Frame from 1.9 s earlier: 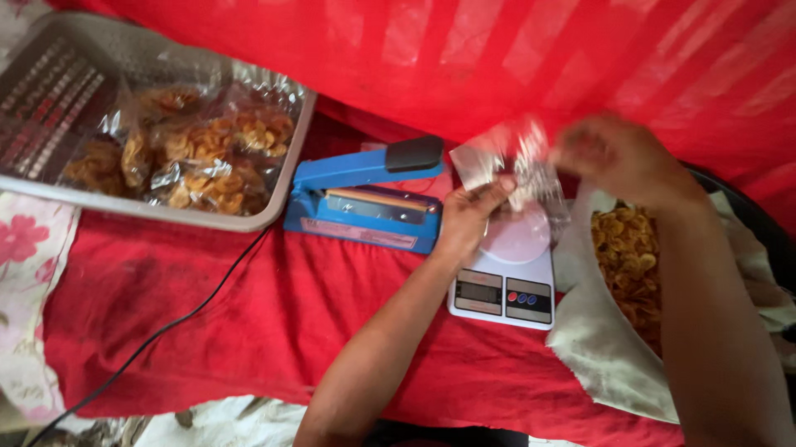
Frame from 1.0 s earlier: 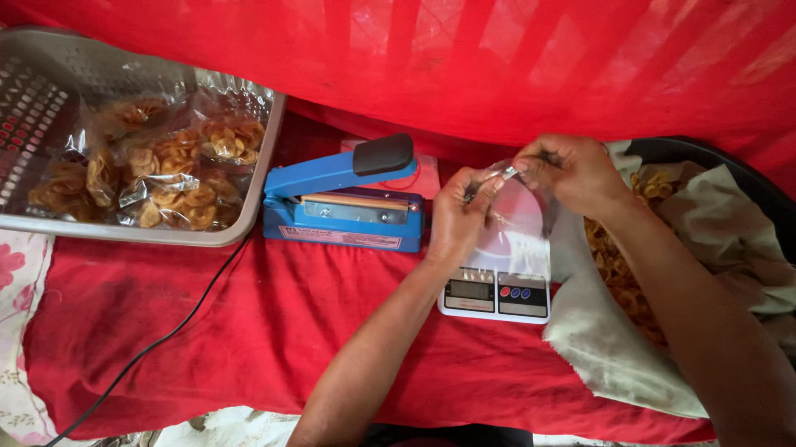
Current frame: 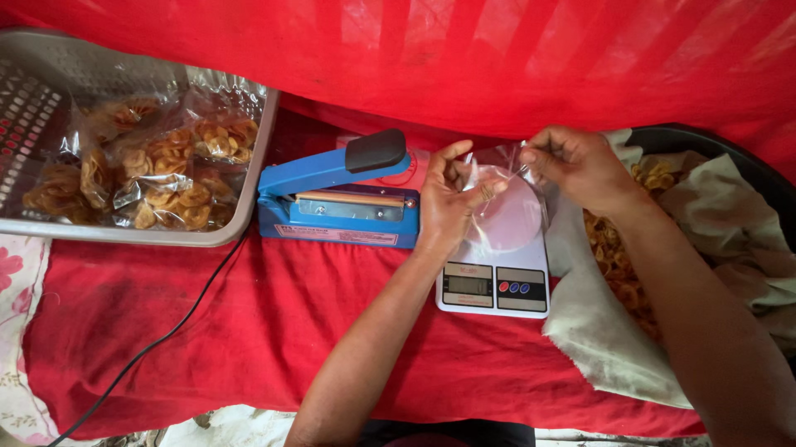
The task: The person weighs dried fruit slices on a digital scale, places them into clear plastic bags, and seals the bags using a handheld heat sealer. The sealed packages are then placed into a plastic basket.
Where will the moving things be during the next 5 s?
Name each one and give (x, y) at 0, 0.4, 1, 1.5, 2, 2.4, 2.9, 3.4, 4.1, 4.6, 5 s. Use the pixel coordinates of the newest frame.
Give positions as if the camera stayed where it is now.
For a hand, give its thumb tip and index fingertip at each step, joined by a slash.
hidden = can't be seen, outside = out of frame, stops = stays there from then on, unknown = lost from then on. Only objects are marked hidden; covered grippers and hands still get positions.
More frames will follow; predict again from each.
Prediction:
clear plastic bag: (500, 199) (501, 209) (521, 193) (535, 191) (535, 203) (533, 204) (537, 205) (539, 191) (533, 202) stops
dried fruit slice: hidden hidden hidden hidden hidden hidden (659, 168) (594, 145) (565, 155) (579, 155) (552, 162)
left hand: (501, 184)/(471, 146) (506, 190)/(479, 146) (523, 202)/(510, 181) (528, 217)/(514, 204) (527, 221)/(524, 208) (526, 220)/(523, 207) (528, 220)/(523, 203) (531, 221)/(522, 202) (526, 209)/(530, 206) stops
right hand: (525, 157)/(525, 160) (500, 189)/(500, 166) (532, 154)/(534, 148) (619, 115)/(625, 78) (607, 226)/(634, 179) (645, 239)/(653, 237) (683, 177)/(677, 168) (609, 146)/(609, 128) (587, 153)/(570, 150) (593, 161)/(599, 147) (560, 170)/(567, 158)

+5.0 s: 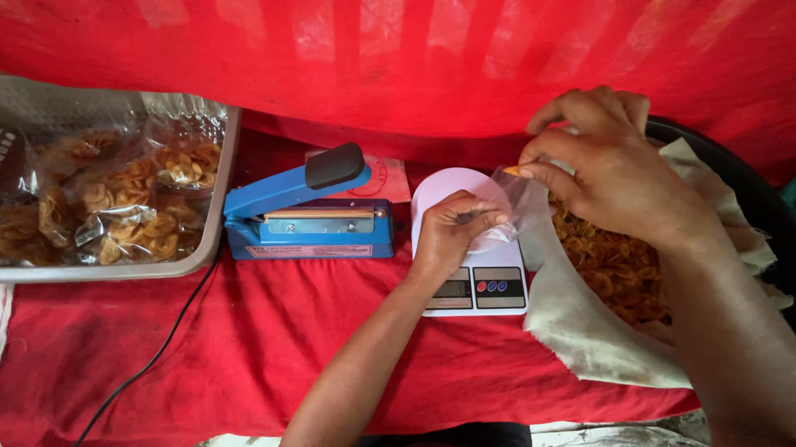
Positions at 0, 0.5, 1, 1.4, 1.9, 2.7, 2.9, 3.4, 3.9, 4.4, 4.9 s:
clear plastic bag: (505, 206) (502, 194) (517, 198) (525, 198) (527, 199) (529, 201) (529, 203) (528, 204) (528, 203) (528, 204) (524, 212)
dried fruit slice: (514, 171) (504, 201) (517, 223) (520, 225) (523, 227) (522, 230) (522, 231) (522, 232) (522, 232) (520, 231) hidden
dried fruit slice: hidden hidden hidden hidden hidden hidden hidden hidden hidden (655, 175) (549, 208)
left hand: (500, 218)/(499, 212) (507, 218)/(510, 207) (517, 230)/(503, 224) (519, 231)/(500, 226) (522, 234)/(514, 223) (525, 237)/(515, 229) (524, 238)/(518, 227) (522, 238)/(517, 228) (521, 238)/(517, 227) (521, 240)/(514, 228) (526, 250)/(523, 234)
right hand: (523, 178)/(528, 166) (524, 179)/(515, 173) (551, 199)/(553, 187) (612, 246)/(611, 236) (658, 214)/(643, 204) (610, 231)/(602, 224) (633, 229)/(624, 228) (636, 241)/(603, 237) (628, 258)/(612, 253) (677, 158)/(663, 156) (575, 195)/(544, 184)

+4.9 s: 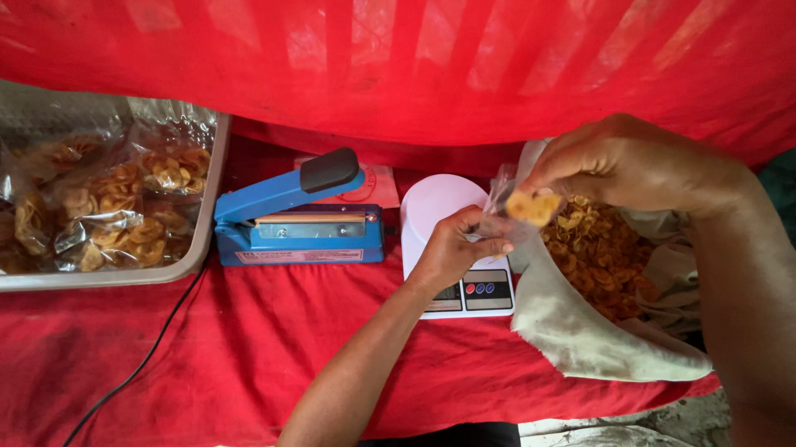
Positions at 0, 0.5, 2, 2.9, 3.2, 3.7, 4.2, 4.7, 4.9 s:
clear plastic bag: (507, 211) (511, 204) (516, 196) (516, 200) (518, 200) (515, 198) stops
dried fruit slice: (532, 206) (521, 240) hidden hidden hidden hidden hidden hidden hidden
dried fruit slice: hidden hidden hidden (602, 146) (540, 157) (503, 225) stops
right hand: (556, 193)/(527, 183) (546, 196)/(537, 184) (596, 183)/(604, 156) (617, 139)/(620, 121) (544, 160)/(546, 145) (554, 203)/(549, 176) (558, 208)/(549, 176) (563, 197)/(562, 182) (576, 181)/(572, 173)

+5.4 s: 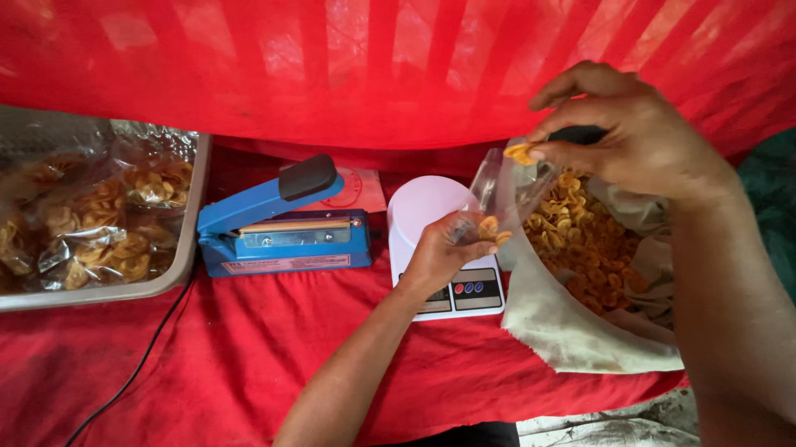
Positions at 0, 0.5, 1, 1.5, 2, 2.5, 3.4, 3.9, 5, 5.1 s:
clear plastic bag: (500, 199) (500, 201) (505, 213) (496, 197) (495, 198) (494, 201) (495, 173) (484, 184) (488, 188) (490, 190)
dried fruit slice: (520, 153) (493, 225) (500, 239) (486, 229) (485, 229) hidden hidden hidden hidden hidden
small bunch of dried fruit slices: hidden hidden hidden hidden hidden hidden hidden hidden (601, 162) (619, 134)
left hand: (493, 247)/(491, 225) (497, 250)/(491, 235) (501, 259)/(503, 223) (494, 245)/(492, 218) (493, 245)/(492, 219) (491, 248)/(490, 221) (477, 232)/(433, 169) (486, 233)/(479, 213) stops
right hand: (540, 157)/(539, 134) (537, 182)/(507, 166) (522, 212)/(518, 201) (575, 222)/(588, 212) (586, 207)/(592, 209) (578, 155)/(583, 126) (528, 167)/(520, 154) (584, 202)/(579, 199) (619, 158)/(602, 158) (642, 129)/(618, 126)

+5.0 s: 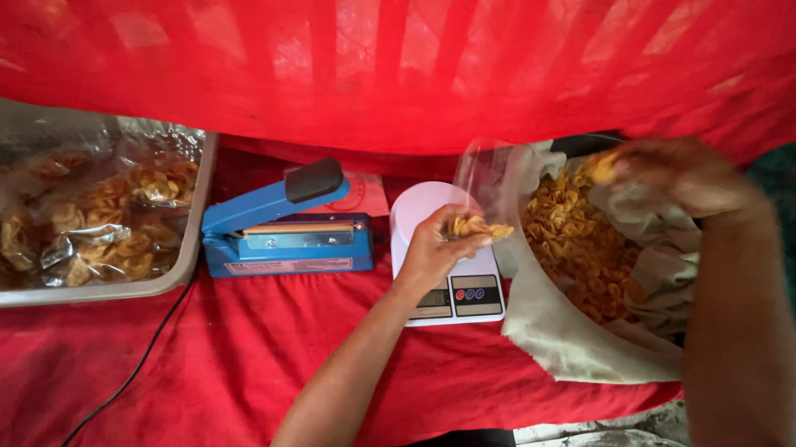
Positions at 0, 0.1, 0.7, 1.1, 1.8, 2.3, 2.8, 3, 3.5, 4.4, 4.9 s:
clear plastic bag: (489, 192) (491, 194) (486, 195) (489, 192) (496, 191) (496, 187) (490, 185) (492, 188) (501, 192) (463, 153) (457, 222)
small bunch of dried fruit slices: (601, 168) (619, 140) (484, 220) hidden hidden hidden hidden hidden hidden hidden hidden
dried fruit slice: hidden hidden hidden hidden (603, 125) (494, 210) (485, 207) (486, 209) (495, 212) hidden hidden
left hand: (486, 239)/(479, 216) (489, 241)/(481, 219) (490, 241)/(483, 213) (484, 238)/(480, 213) (490, 240)/(484, 214) (489, 236)/(484, 213) (479, 233)/(474, 213) (480, 233)/(474, 212) (489, 241)/(483, 215) (384, 188)/(365, 163) (397, 184)/(389, 158)
right hand: (619, 164)/(602, 164) (642, 136)/(618, 133) (530, 192)/(518, 181) (583, 166)/(570, 161) (620, 129)/(630, 107) (588, 146)/(591, 130) (566, 247)/(559, 236) (574, 239)/(565, 232) (585, 146)/(579, 123) (488, 157)/(490, 147) (495, 281)/(472, 266)

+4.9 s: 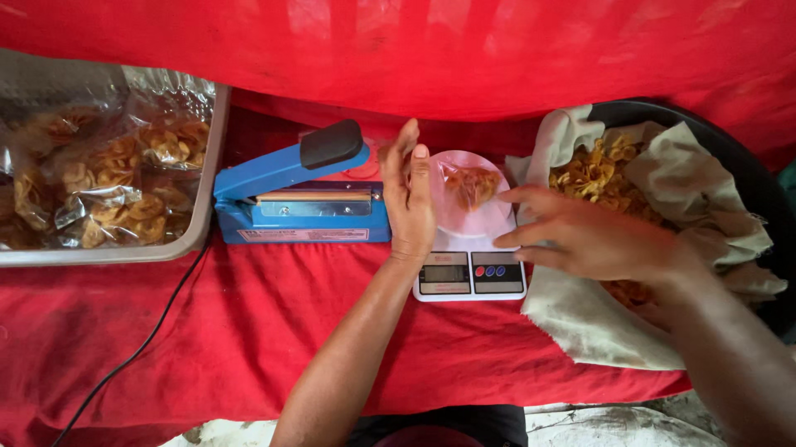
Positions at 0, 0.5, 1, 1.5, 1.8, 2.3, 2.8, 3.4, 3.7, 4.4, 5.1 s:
clear plastic bag: (470, 199) (470, 199) (470, 199) (470, 199) (470, 199) (470, 199) (470, 199) (483, 203) (487, 206) (480, 202) (480, 206)
dried fruit slice: hidden hidden hidden hidden hidden hidden hidden (536, 248) (470, 248) (471, 234) (471, 219)
left hand: (419, 153)/(411, 125) (438, 157)/(434, 133) (469, 170)/(468, 148) (471, 173)/(474, 153) (472, 173)/(475, 156) (471, 173)/(476, 157) (467, 172)/(473, 157) (467, 232)/(493, 191) (473, 221)/(492, 188) (489, 221)/(490, 172) (487, 187)/(482, 173)
right hand: (518, 261)/(494, 244) (551, 183)/(547, 166) (625, 207)/(627, 194) (617, 201)/(624, 175) (653, 207)/(623, 171) (631, 199)/(633, 189) (623, 234)/(616, 221) (544, 262)/(550, 247) (477, 260)/(478, 250) (514, 261)/(505, 244) (625, 222)/(614, 210)

